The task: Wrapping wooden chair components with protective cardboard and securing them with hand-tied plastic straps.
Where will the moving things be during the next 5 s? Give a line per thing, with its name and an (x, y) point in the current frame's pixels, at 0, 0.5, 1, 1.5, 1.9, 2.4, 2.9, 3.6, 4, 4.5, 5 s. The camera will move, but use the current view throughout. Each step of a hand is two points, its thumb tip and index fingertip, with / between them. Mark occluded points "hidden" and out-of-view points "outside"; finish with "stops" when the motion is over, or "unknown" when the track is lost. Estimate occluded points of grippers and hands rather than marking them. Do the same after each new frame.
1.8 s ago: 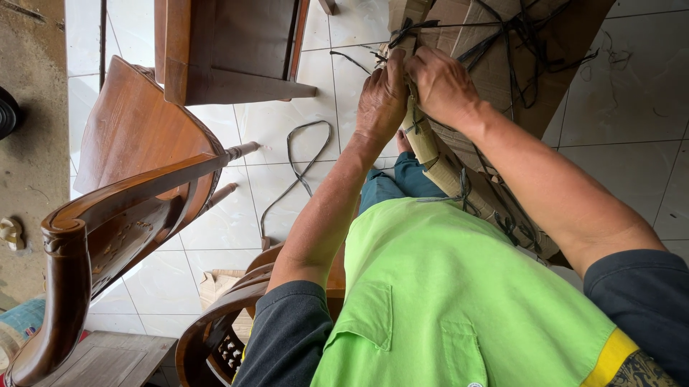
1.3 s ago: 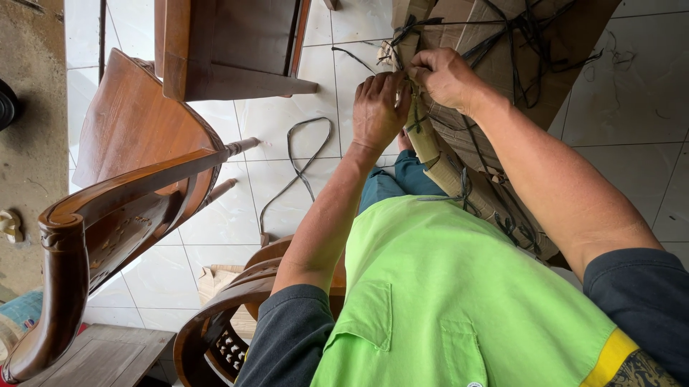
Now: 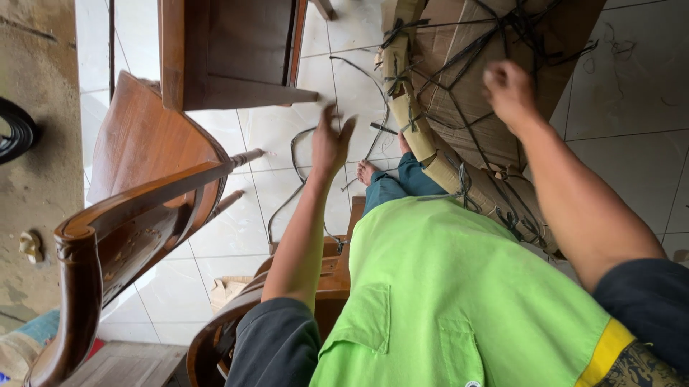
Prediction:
cardboard-wrapped wooden chair: (474, 97) (497, 94) (515, 111) (564, 134) (561, 169) (528, 216) (472, 168) (543, 178) (619, 244) (615, 248) (556, 119)
left hand: (354, 118)/(335, 105) (368, 202)/(363, 201) (367, 189)/(362, 183) (439, 242)/(432, 239) (454, 253)/(446, 249) (460, 313)/(457, 308) (515, 373)/(511, 366) (543, 353)/(540, 345) (513, 351)/(511, 344) (504, 322)/(497, 314) (547, 234)/(498, 231)
right hand: (487, 73)/(486, 70) (481, 188)/(478, 180) (484, 194)/(487, 180) (477, 214)/(485, 185) (477, 219)/(481, 196) (473, 213)/(479, 194) (458, 148)/(449, 137) (474, 182)/(475, 173) (537, 256)/(542, 229) (549, 266)/(537, 242) (541, 153)/(533, 138)

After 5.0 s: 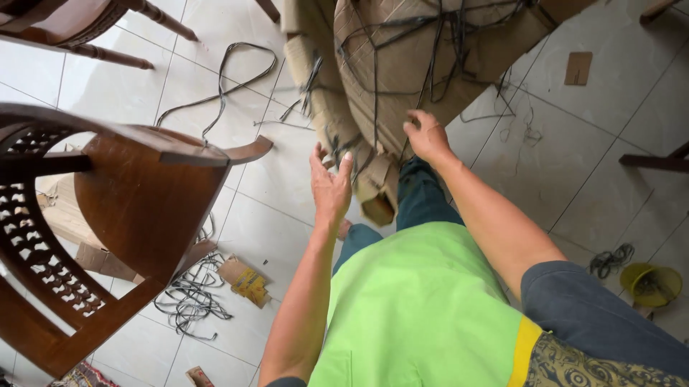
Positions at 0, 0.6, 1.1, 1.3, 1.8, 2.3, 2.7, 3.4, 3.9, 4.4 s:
cardboard-wrapped wooden chair: (415, 65) (402, 63) (416, 38) (417, 59) stops
black plastic strap: hidden (431, 70) (409, 70) (400, 76) (398, 120) (395, 138) (404, 148) (372, 180) (406, 84) (354, 85)
left hand: (350, 157)/(318, 145) (339, 141)/(318, 147) (338, 138)/(320, 142) (337, 139)/(299, 139) (416, 149)/(399, 133) (383, 163)/(385, 152) (380, 190)/(380, 176) (351, 185)/(347, 175) (303, 159)/(300, 158) (316, 125)/(319, 130)
right hand: (405, 124)/(408, 112) (416, 109)/(426, 94) (424, 111)/(414, 105) (421, 116)/(406, 108) (417, 132)/(398, 123) (430, 116)/(406, 104) (453, 110)/(429, 97) (397, 166)/(397, 180) (422, 67)/(419, 75) (362, 79)/(362, 85)

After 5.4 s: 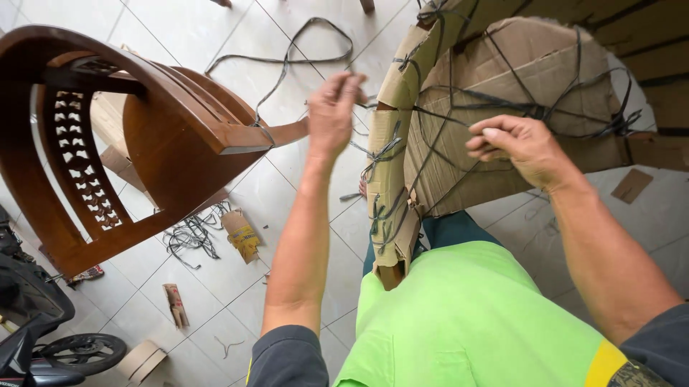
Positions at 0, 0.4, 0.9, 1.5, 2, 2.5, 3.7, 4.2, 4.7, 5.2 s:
black plastic strap: (431, 114) (410, 110) (405, 115) (386, 115) (397, 114) (386, 118) (372, 100) (376, 107) stops
left hand: (357, 79)/(365, 78) (404, 112)/(408, 106) (403, 122)/(407, 115) (391, 120)/(393, 119) (365, 115)/(368, 117) (356, 117)/(361, 119) (383, 106)/(386, 118) (378, 104)/(366, 96) (383, 109)/(378, 90) (379, 125)/(380, 114)
right hand: (484, 134)/(471, 133) (412, 128)/(402, 127) (409, 110)/(409, 112) (393, 114)/(387, 117) (449, 121)/(450, 122) (410, 125)/(407, 133) (388, 106)/(383, 97) (387, 110)/(383, 106) (390, 107)/(386, 106) (389, 106)/(389, 114)

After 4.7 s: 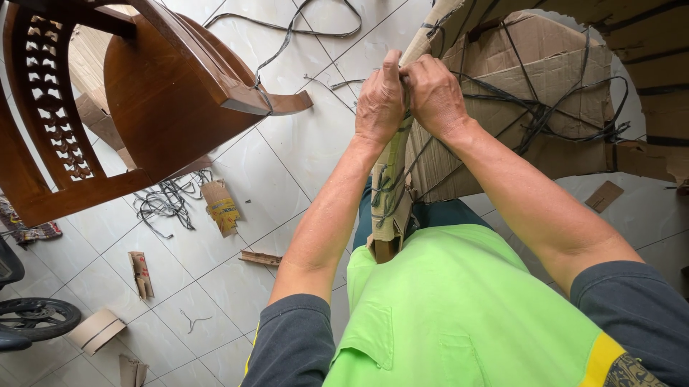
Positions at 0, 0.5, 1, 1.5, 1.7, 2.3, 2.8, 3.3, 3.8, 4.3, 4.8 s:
cardboard-wrapped wooden chair: (519, 95) (519, 95) (519, 95) (519, 95) (519, 95) (519, 95) (519, 95) (519, 95) (519, 95) (519, 95) (530, 111)
left hand: (399, 76)/(399, 54) (394, 92)/(397, 80) (393, 82)/(391, 86) (385, 90)/(381, 89) (389, 88)/(390, 83) (395, 87)/(393, 89) (393, 88)/(393, 86) (397, 83)/(396, 83) (389, 77)/(387, 83) (380, 87)/(377, 91) (408, 124)/(371, 105)
right hand: (408, 74)/(404, 73) (406, 74)/(404, 83) (406, 70)/(408, 76) (435, 60)/(429, 65) (415, 77)/(403, 64) (404, 77)/(401, 81) (406, 74)/(407, 80) (406, 73)/(406, 78) (412, 71)/(413, 78) (422, 74)/(423, 84) (490, 170)/(490, 174)

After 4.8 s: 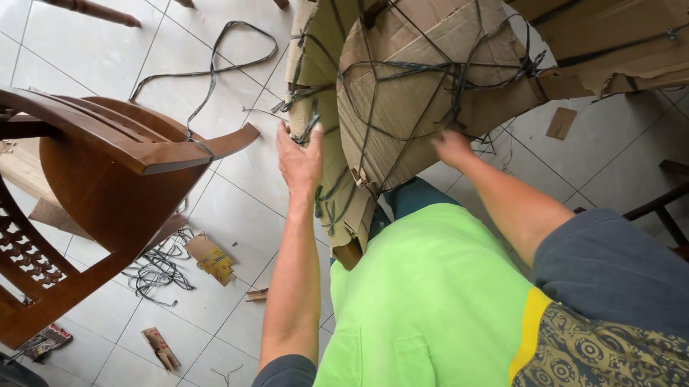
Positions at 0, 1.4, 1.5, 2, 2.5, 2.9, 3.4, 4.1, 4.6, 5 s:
cardboard-wrapped wooden chair: (436, 75) (449, 44) (446, 29) (450, 15) (464, 65) stops
black plastic strap: (415, 69) (415, 69) (414, 72) (405, 73) (363, 125) (408, 108) (404, 125) (418, 100) (368, 78) (369, 82)
left hand: (321, 130)/(283, 123) (311, 135)/(292, 132) (311, 137)/(292, 133) (310, 133)/(292, 131) (322, 133)/(280, 120) (444, 125)/(446, 133) (336, 87)/(355, 92) (301, 92)/(319, 95) (400, 88)/(421, 95) (377, 85)/(401, 101)
right hand: (433, 140)/(437, 143) (451, 110)/(453, 102) (450, 96)/(447, 85) (443, 89)/(438, 80) (413, 134)/(396, 118) (440, 95)/(416, 81) (443, 130)/(443, 147) (514, 93)/(510, 109) (434, 147)/(417, 114) (431, 139)/(417, 130)

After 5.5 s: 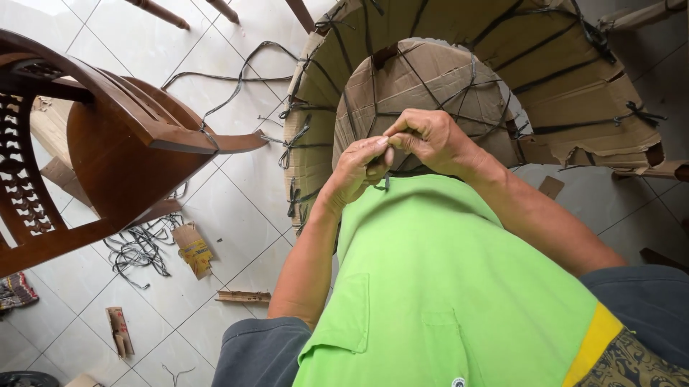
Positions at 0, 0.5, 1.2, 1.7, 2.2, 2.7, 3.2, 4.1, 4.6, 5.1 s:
black plastic strap: (388, 156) (416, 120) (404, 149) (412, 151) (402, 146) (403, 142) (403, 139) (404, 140) stops
left hand: (385, 139)/(393, 156) (397, 125)/(396, 128) (411, 137)/(408, 139) (427, 147)/(423, 149) (415, 145)/(409, 145) (407, 138)/(408, 135) (411, 146)/(409, 145) (401, 144)/(408, 148) (405, 145)/(412, 145) (404, 151)/(410, 153)
right hand: (389, 135)/(387, 135) (427, 119)/(428, 129) (408, 147)/(412, 148) (417, 141)/(414, 147) (412, 137)/(407, 131) (417, 134)/(409, 125) (414, 130)/(414, 130) (409, 135)/(410, 134) stops

